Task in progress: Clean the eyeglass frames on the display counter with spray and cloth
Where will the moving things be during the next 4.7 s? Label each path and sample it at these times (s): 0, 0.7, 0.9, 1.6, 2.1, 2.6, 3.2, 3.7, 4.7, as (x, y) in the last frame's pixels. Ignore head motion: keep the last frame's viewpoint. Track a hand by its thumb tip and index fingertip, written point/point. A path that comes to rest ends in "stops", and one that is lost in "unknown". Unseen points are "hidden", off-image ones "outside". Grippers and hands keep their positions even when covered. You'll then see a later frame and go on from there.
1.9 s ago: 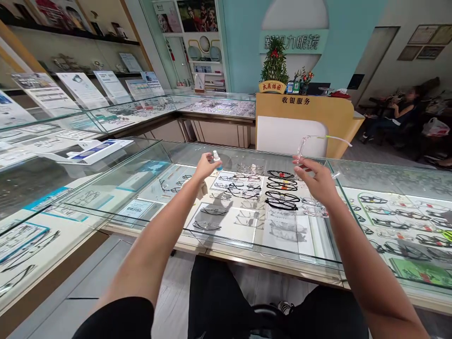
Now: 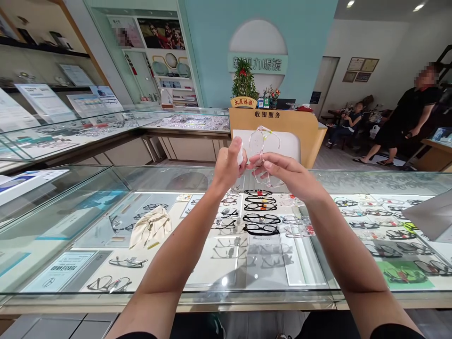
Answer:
clear-framed eyeglasses: (259, 156) (277, 146) (277, 147) (276, 150) (279, 149) (276, 150) (274, 153) (274, 155) (280, 148)
beige cleaning cloth: (152, 227) (152, 227) (152, 227) (152, 227) (152, 227) (147, 240) (147, 243) (137, 247) (258, 177)
small white spray bottle: (240, 155) (222, 146) (199, 146) (197, 166) (196, 179) stops
left hand: (236, 132)/(241, 168) (229, 134)/(228, 151) (206, 152)/(203, 148) unknown
right hand: (261, 162)/(248, 164) (275, 147)/(262, 147) (275, 147)/(262, 148) (274, 149)/(260, 150) (277, 149)/(263, 150) (274, 155)/(261, 155) (273, 156)/(260, 157) (271, 157)/(259, 157) (284, 149)/(266, 150)

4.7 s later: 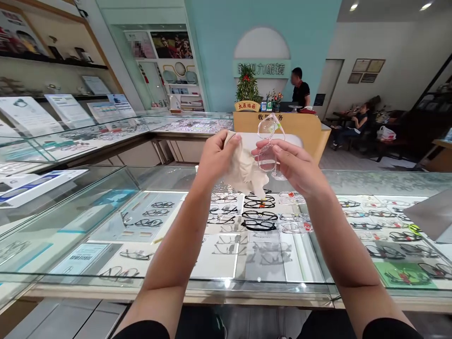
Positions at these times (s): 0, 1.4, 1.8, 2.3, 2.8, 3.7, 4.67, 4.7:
clear-framed eyeglasses: (268, 144) (251, 159) (252, 159) (254, 159) (257, 161) stops
beige cleaning cloth: (244, 168) (240, 164) (243, 163) (248, 157) (253, 152) (252, 155) (254, 150) (254, 150)
left hand: (241, 135)/(233, 148) (245, 143)/(239, 156) (243, 144)/(240, 154) (255, 144)/(244, 148) (258, 154)/(249, 158) (252, 141)/(248, 156) (263, 155)/(257, 152) (262, 154)/(256, 152)
right hand: (270, 145)/(257, 147) (246, 164)/(240, 171) (247, 162)/(242, 171) (249, 161)/(244, 171) (254, 158)/(248, 166) (254, 162)/(249, 174) (260, 157)/(255, 169) (259, 158)/(255, 170)

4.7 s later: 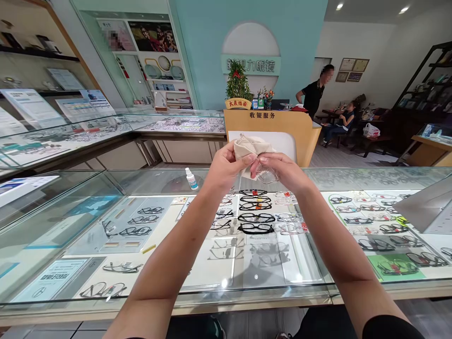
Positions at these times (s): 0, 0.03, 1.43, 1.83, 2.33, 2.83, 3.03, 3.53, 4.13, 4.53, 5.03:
clear-framed eyeglasses: (257, 165) (257, 165) (258, 167) (260, 166) (260, 168) (258, 168) (261, 164) (264, 141) (259, 143) stops
beige cleaning cloth: (250, 152) (250, 152) (250, 157) (252, 155) (251, 157) (250, 159) (253, 156) (259, 168) (259, 171) (261, 171) (259, 168)
left hand: (261, 157)/(253, 154) (260, 157)/(252, 154) (247, 143)/(245, 159) (258, 163)/(253, 153) (249, 149)/(249, 160) (250, 144)/(249, 159) (244, 136)/(248, 151) (256, 148)/(253, 167) (266, 155)/(259, 172) (272, 168)/(265, 168) (273, 162)/(265, 160)
right hand: (257, 159)/(252, 172) (256, 160)/(252, 173) (256, 162)/(253, 179) (260, 161)/(256, 176) (261, 161)/(256, 178) (255, 165)/(251, 181) (261, 155)/(254, 171) (269, 143)/(255, 148) (262, 146)/(248, 150) (265, 144)/(252, 149) (263, 142)/(249, 146)

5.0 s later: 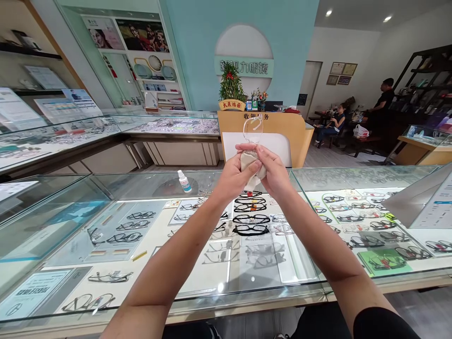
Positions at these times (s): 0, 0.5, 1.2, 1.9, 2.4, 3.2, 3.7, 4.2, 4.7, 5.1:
clear-framed eyeglasses: (253, 143) (254, 144) (256, 143) (272, 136) (264, 149) (259, 164) (258, 165) (242, 141) stops
beige cleaning cloth: (252, 169) (255, 172) (256, 170) (248, 163) (216, 161) (227, 168) (228, 168) (215, 158) stops
left hand: (266, 163)/(258, 162) (253, 150)/(253, 168) (267, 166)/(263, 161) (242, 141)/(244, 155) (238, 146)/(215, 168) (254, 172)/(242, 140) (256, 173)/(245, 142) (237, 148)/(210, 127) (237, 149)/(209, 129) (240, 152)/(210, 131)
right hand: (256, 145)/(242, 148) (253, 146)/(240, 150) (259, 143)/(247, 147) (274, 135)/(261, 138) (268, 144)/(258, 159) (259, 162)/(257, 181) (258, 160)/(257, 178) (258, 160)/(272, 132) (258, 154)/(269, 136) (260, 152)/(270, 137)

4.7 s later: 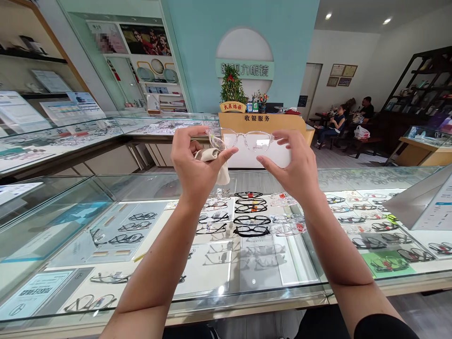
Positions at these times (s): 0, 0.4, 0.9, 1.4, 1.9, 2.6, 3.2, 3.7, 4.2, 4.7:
right hand: (258, 156)/(269, 138) (260, 153)/(269, 138) (260, 152)/(269, 137) (261, 153)/(269, 136) (263, 152)/(273, 126) (263, 153)/(271, 130) (265, 151)/(270, 131) (265, 150)/(271, 134) stops

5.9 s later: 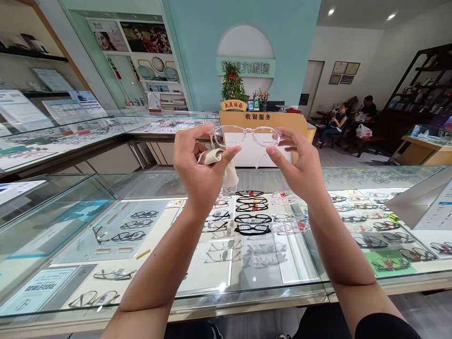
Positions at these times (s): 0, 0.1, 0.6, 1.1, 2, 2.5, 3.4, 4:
right hand: (267, 149)/(271, 133) (268, 149)/(272, 132) (270, 147)/(277, 125) (269, 148)/(274, 127) (267, 149)/(274, 125) (264, 150)/(271, 123) (272, 145)/(277, 118) (283, 138)/(279, 131)

